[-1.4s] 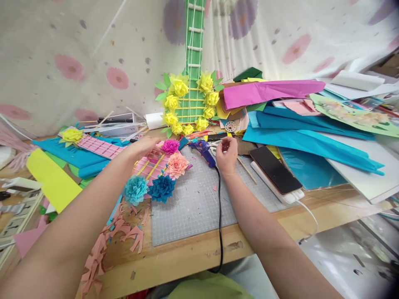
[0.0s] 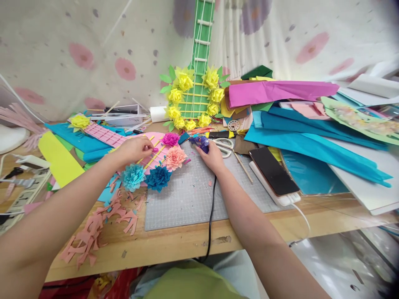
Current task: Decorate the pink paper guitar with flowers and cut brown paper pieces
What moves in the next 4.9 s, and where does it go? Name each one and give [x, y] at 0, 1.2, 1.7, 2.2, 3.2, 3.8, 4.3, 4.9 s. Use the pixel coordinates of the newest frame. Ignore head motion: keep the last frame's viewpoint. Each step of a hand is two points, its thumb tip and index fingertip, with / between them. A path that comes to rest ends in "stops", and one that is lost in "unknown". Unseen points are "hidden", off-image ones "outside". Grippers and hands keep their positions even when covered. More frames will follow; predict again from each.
blue hot glue gun: [201, 143] [200, 142] [201, 143] [196, 145] [192, 149] [208, 137] stops
small magenta paper petal: [155, 150] [153, 148] [151, 145] [161, 150] [164, 151] [154, 150] hidden hidden
left hand: [153, 150]/[153, 152] [153, 150]/[150, 151] [151, 147]/[149, 148] [159, 153]/[159, 155] [162, 154]/[162, 156] [157, 150]/[151, 151] unknown
right hand: [196, 147]/[200, 142] [195, 147]/[200, 145] [195, 147]/[200, 146] [191, 150]/[193, 157] [186, 155]/[187, 154] [203, 139]/[202, 148] stops

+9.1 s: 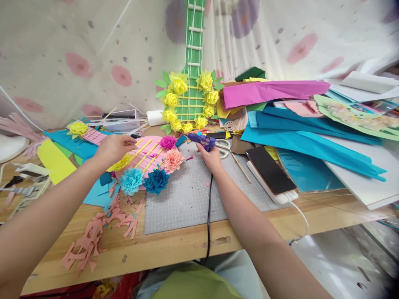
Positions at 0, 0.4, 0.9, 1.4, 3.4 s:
blue hot glue gun: [202, 140] [201, 142] [198, 145] [193, 149] [198, 145]
small magenta paper petal: [153, 155] [152, 155] [157, 154] [165, 149] [154, 134]
left hand: [137, 147]/[135, 145] [149, 157]/[150, 156] [157, 153]/[155, 155] [166, 151]/[163, 155] [156, 135]/[155, 136]
right hand: [197, 144]/[198, 150] [196, 145]/[198, 151] [191, 150]/[193, 152] [186, 156]/[185, 151] unknown

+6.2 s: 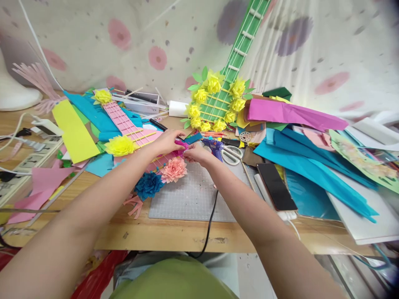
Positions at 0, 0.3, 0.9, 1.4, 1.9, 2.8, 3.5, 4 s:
small magenta paper petal: hidden hidden [157, 155] [157, 155] [157, 155] hidden hidden [151, 147]
left hand: [183, 148]/[186, 136] [184, 147]/[185, 135] [148, 141]/[148, 138] [142, 143]/[142, 140] [140, 144]/[140, 141] [158, 154]/[160, 157] [152, 154]/[158, 154] [158, 151]/[157, 152]
right hand: [184, 157]/[186, 155] [182, 156]/[184, 154] [199, 156]/[202, 152] [188, 160]/[191, 152] [190, 159]/[191, 150] [225, 154]/[229, 153] [209, 155]/[214, 154] [210, 154]/[214, 153]

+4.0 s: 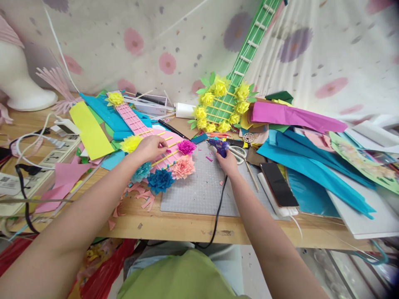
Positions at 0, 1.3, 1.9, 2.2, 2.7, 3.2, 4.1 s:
blue hot glue gun: [219, 146] [220, 147] [222, 139] [214, 138] [200, 147] [200, 147] [220, 150]
small magenta paper petal: [162, 145] [162, 143] [162, 142] [160, 141] [172, 147] [172, 146] [180, 136]
left hand: [168, 149]/[167, 150] [169, 150]/[164, 143] [164, 148]/[163, 144] [163, 147]/[161, 142] [174, 150]/[165, 141] [174, 150]/[165, 141] [180, 137]/[166, 138]
right hand: [216, 153]/[219, 152] [216, 152]/[219, 153] [216, 145]/[217, 146] [208, 144]/[208, 148] [194, 153]/[197, 155] [194, 154]/[198, 156] [215, 152]/[219, 155]

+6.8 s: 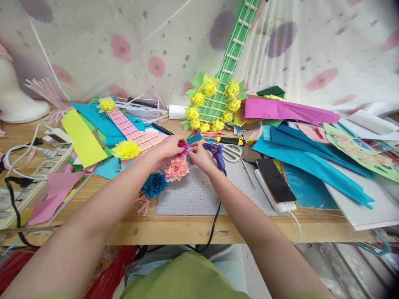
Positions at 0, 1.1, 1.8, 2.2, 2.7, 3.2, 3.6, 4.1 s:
blue hot glue gun: [216, 150] [216, 150] [216, 150] [216, 151] [215, 151] [214, 149] [213, 139] [196, 153]
small magenta paper petal: hidden hidden [157, 151] [157, 151] [156, 151] [156, 149] [165, 154] [167, 156]
left hand: [183, 149]/[187, 147] [182, 148]/[184, 145] [148, 137]/[148, 140] [161, 152]/[158, 150] [162, 152]/[161, 154] [161, 149]/[160, 152] [168, 154]/[166, 158] [169, 157]/[167, 162]
right hand: [189, 153]/[191, 148] [186, 152]/[191, 143] [239, 147]/[239, 146] [222, 162]/[222, 153] [215, 159]/[218, 154] [210, 154]/[214, 155] [209, 147]/[207, 149] [190, 158]/[196, 163]

